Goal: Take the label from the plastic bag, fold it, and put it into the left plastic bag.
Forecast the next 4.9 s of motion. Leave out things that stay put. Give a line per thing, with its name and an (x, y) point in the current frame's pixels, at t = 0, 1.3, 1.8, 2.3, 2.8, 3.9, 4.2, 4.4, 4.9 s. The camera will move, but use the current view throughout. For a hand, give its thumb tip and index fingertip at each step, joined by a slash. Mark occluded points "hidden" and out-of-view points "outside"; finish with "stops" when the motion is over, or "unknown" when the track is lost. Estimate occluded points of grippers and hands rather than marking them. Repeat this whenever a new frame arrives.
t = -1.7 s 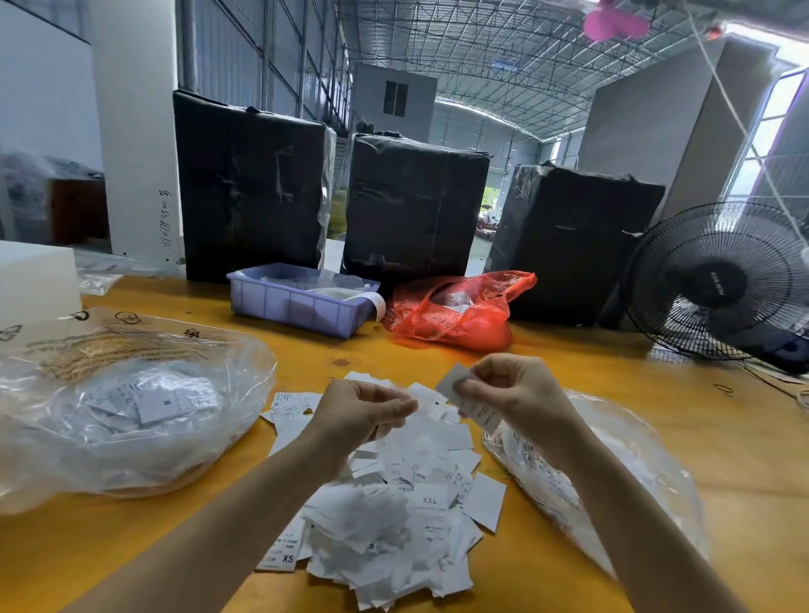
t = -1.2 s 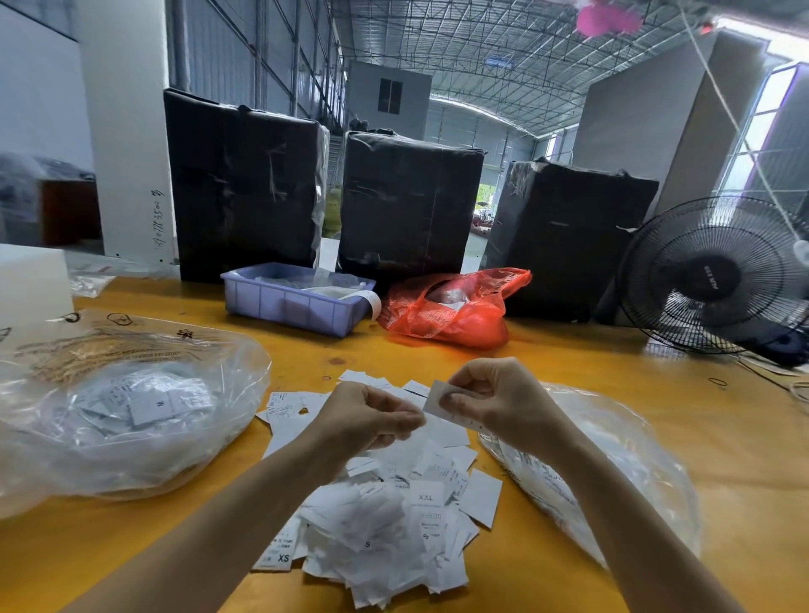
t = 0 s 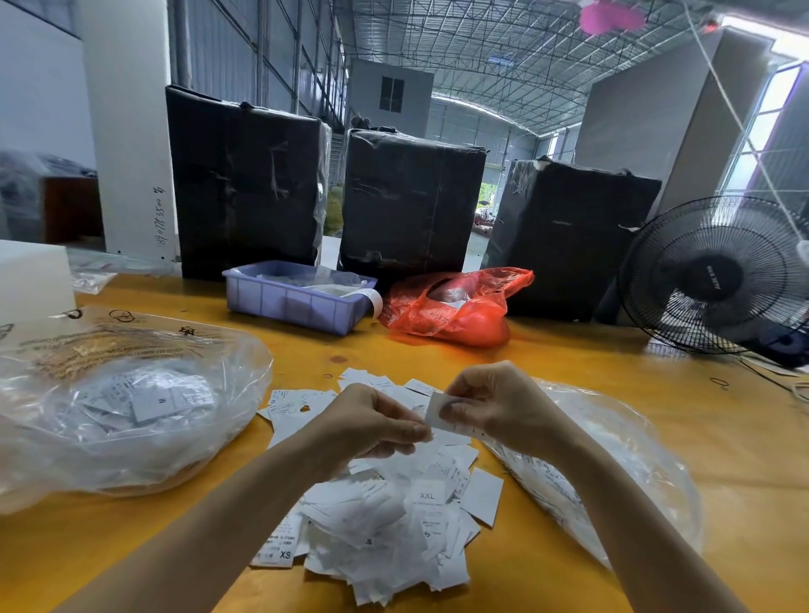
white paper size label: (450, 413) (455, 417) (458, 414) (460, 415) (460, 416) (458, 415) (460, 427) stops
left hand: (433, 433)/(429, 434) (431, 427)/(433, 435) (433, 425)/(434, 431) (429, 416)/(430, 422) (432, 420)/(431, 422) stops

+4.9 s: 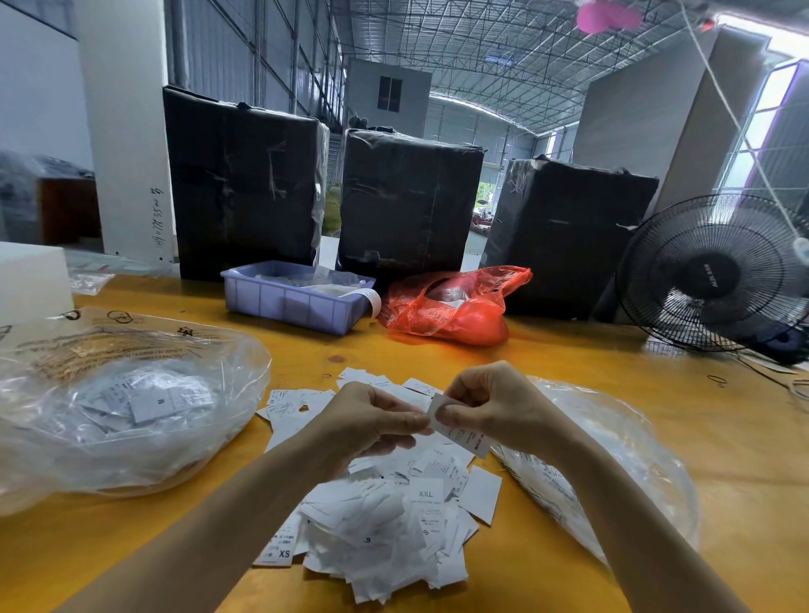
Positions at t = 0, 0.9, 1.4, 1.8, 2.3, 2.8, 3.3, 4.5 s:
white paper size label: (459, 425) (459, 421) (454, 435) (446, 456) (443, 458) (412, 412) (404, 418) (233, 350)
left hand: (431, 422)/(430, 424) (431, 412)/(431, 419) (434, 416)/(432, 422) (440, 412)/(434, 443) (438, 430)/(439, 431) (420, 385)/(417, 391) (418, 386)/(417, 386) (230, 356)/(223, 353)
right hand: (434, 410)/(439, 413) (440, 401)/(447, 406) (426, 431)/(432, 415) (422, 472)/(418, 397) (418, 466)/(424, 375) (421, 403)/(417, 395) (415, 402)/(418, 363) (454, 393)/(449, 396)

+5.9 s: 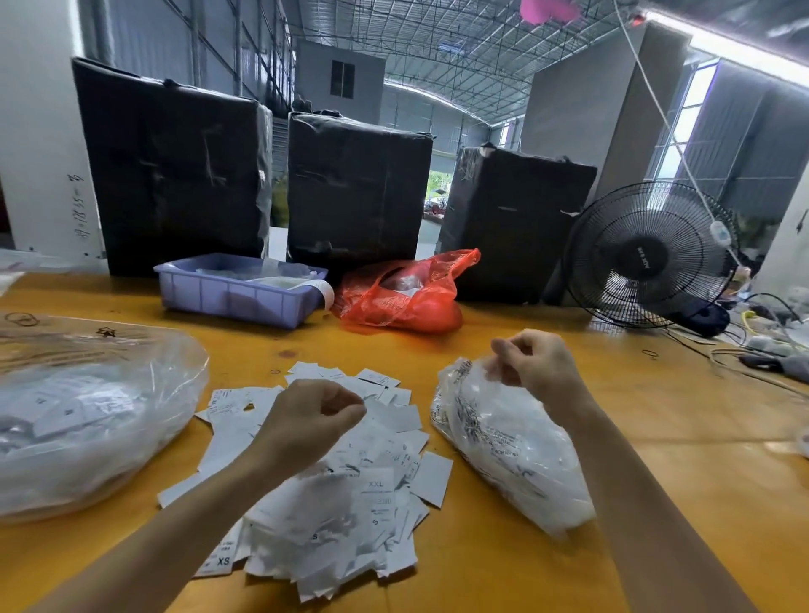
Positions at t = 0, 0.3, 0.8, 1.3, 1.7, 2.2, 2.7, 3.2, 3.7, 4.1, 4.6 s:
white XXL paper label: (375, 485) (375, 485) (375, 485) (375, 485) (375, 485) (375, 485) (375, 485) (374, 486) (364, 473) (398, 385) (390, 408)
small clear plastic sleeve: (493, 367) (376, 396) (368, 400) (368, 401) (358, 385) (358, 394) (357, 387) (342, 390) (345, 396) (360, 414) (366, 423)
left hand: (364, 404)/(364, 404) (373, 360)/(390, 392) (363, 394)/(360, 402) (366, 408)/(349, 395) (360, 400)/(344, 361) (377, 412)/(350, 379) (357, 379)/(354, 382) (348, 390)/(341, 391) (354, 400)/(345, 398) (361, 409)/(357, 408) (367, 420)/(363, 421)
right hand: (489, 338)/(492, 353) (379, 365)/(381, 379) (365, 377)/(363, 390) (368, 395)/(366, 397) (360, 408)/(380, 407) (359, 402)/(363, 405) (373, 382)/(372, 388) (365, 504)/(378, 464) (356, 490)/(372, 475) (392, 367)/(391, 370) (379, 389)/(377, 387)

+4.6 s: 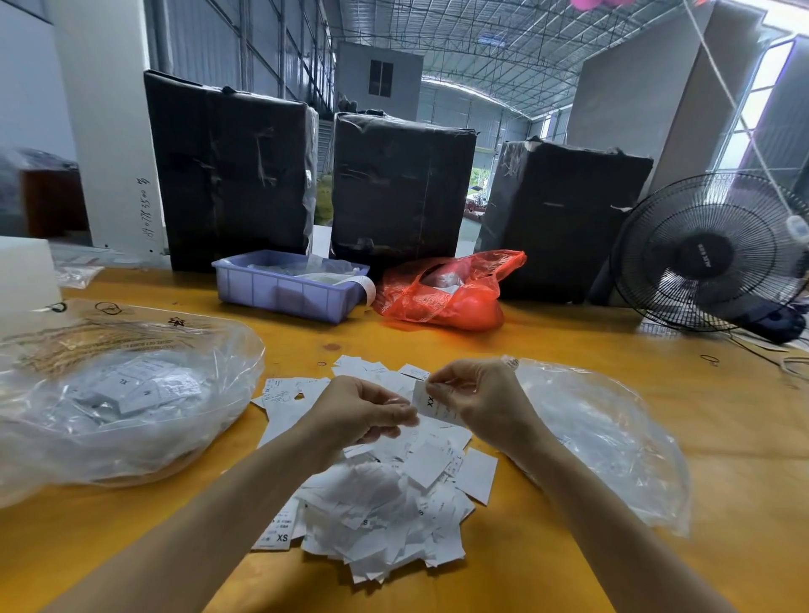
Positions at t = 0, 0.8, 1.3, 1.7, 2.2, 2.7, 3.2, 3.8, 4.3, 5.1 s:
white XXL paper label: (437, 402) (439, 408) (428, 423) (391, 423) (402, 417) hidden hidden hidden hidden (133, 391)
small clear plastic sleeve: (413, 416) (414, 419) (414, 420) (392, 423) (405, 417) hidden hidden hidden hidden hidden
small clear plastic sleeve: hidden hidden hidden hidden hidden hidden hidden hidden (548, 346) (414, 396)
left hand: (415, 414)/(411, 413) (415, 413)/(415, 413) (417, 394)/(419, 405) (414, 377)/(415, 387) (410, 400)/(407, 408) (138, 348)/(136, 349) (227, 321)/(204, 298) (401, 417)/(402, 398) (421, 394)/(414, 385) (408, 388)/(405, 396)
right hand: (426, 383)/(424, 382) (425, 392)/(422, 390) (410, 402)/(420, 377) (409, 392)/(416, 401) (425, 391)/(425, 391) (472, 379)/(470, 384) (544, 448)/(564, 435) (528, 419)/(546, 423) (533, 326)/(540, 331) (416, 394)/(421, 395)

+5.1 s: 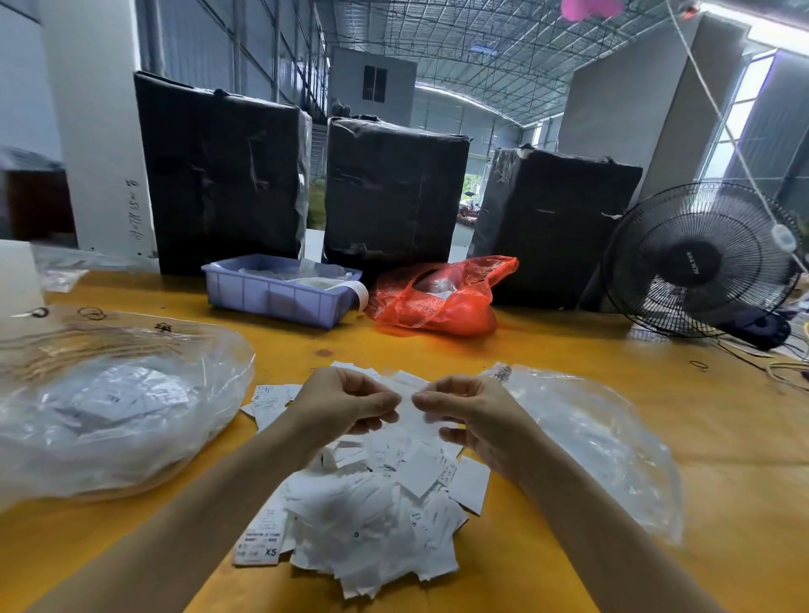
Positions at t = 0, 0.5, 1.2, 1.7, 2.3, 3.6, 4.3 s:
white printed paper label: hidden hidden (421, 476) (421, 423) (427, 399) (422, 412) (427, 430)
small clear plastic sleeve: (407, 404) (410, 406) (380, 408) (379, 409) (401, 421) (402, 425) (406, 429)
left hand: (400, 396)/(397, 404) (402, 416)/(395, 412) (388, 418)/(368, 406) (386, 396)/(380, 404) (405, 423)/(400, 420) (409, 433)/(400, 430) (408, 423)/(408, 419)
right hand: (409, 403)/(414, 403) (416, 399)/(415, 406) (407, 519)/(402, 462) (426, 422)/(420, 418) (424, 379)/(421, 384) (415, 392)/(410, 394) (413, 413)/(411, 407)

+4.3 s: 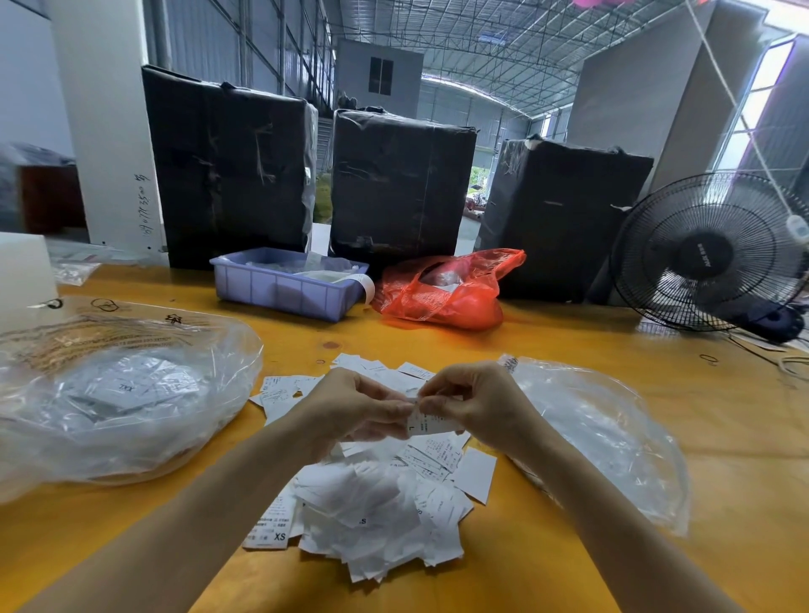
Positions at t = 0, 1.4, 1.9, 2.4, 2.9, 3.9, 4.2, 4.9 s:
white printed paper label: (434, 420) (438, 373) (438, 374) (439, 373) (433, 382) (426, 409) (410, 421) (393, 410)
small clear plastic sleeve: (412, 418) (416, 404) (416, 404) (416, 405) (413, 406) (419, 411) (410, 421) (393, 410)
left hand: (414, 412)/(414, 409) (421, 401)/(409, 390) (419, 400)/(406, 387) (422, 403)/(409, 388) (416, 405)/(404, 390) (419, 397)/(423, 395) (420, 390)/(423, 400) (413, 366)/(411, 378)
right hand: (419, 403)/(418, 398) (438, 365)/(445, 359) (438, 364)/(446, 364) (439, 362)/(446, 362) (434, 372)/(441, 372) (427, 398)/(431, 391) (413, 407)/(417, 376) (408, 397)/(409, 391)

